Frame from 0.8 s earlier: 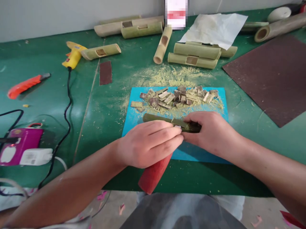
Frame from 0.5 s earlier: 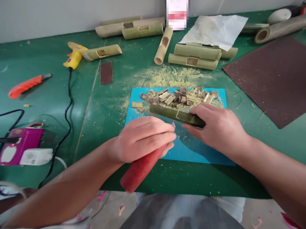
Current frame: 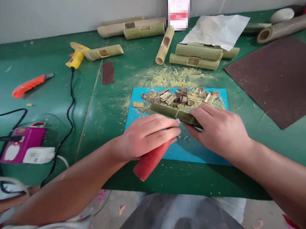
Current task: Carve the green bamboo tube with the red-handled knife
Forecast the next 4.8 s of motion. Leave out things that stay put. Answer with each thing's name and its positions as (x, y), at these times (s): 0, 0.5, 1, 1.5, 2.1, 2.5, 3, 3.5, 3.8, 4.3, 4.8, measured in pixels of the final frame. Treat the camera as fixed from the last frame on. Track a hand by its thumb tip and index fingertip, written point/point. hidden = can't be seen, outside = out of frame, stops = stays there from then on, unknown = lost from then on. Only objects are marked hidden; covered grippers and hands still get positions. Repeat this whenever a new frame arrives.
red-handled carving knife: (156, 153) (160, 157) (159, 159) (159, 160) (144, 142) (147, 126) (149, 133) (148, 133) (148, 133) (151, 138) (145, 134)
dark green bamboo tube: (179, 115) (177, 117) (177, 118) (175, 116) (177, 116) (178, 123) (179, 126) (180, 128) (182, 129) (182, 129) (182, 125)
small cut-out bamboo chip: hidden hidden hidden hidden hidden hidden hidden (186, 114) (192, 116) (204, 106) hidden
left hand: (154, 140)/(158, 134) (151, 139)/(158, 135) (150, 139)/(158, 136) (150, 141)/(159, 135) (144, 127)/(147, 119) (147, 116)/(145, 109) (148, 122)/(149, 114) (147, 122)/(149, 114) (148, 121)/(149, 114) (150, 126)/(152, 119) (145, 124)/(148, 115)
right hand: (164, 120)/(170, 122) (161, 129)/(170, 129) (159, 131)/(169, 134) (156, 131)/(170, 134) (161, 122)/(164, 120) (159, 127)/(157, 123) (153, 130)/(154, 127) (162, 115)/(162, 122) (164, 109)/(169, 125) (178, 96)/(179, 115) (158, 131)/(160, 118)

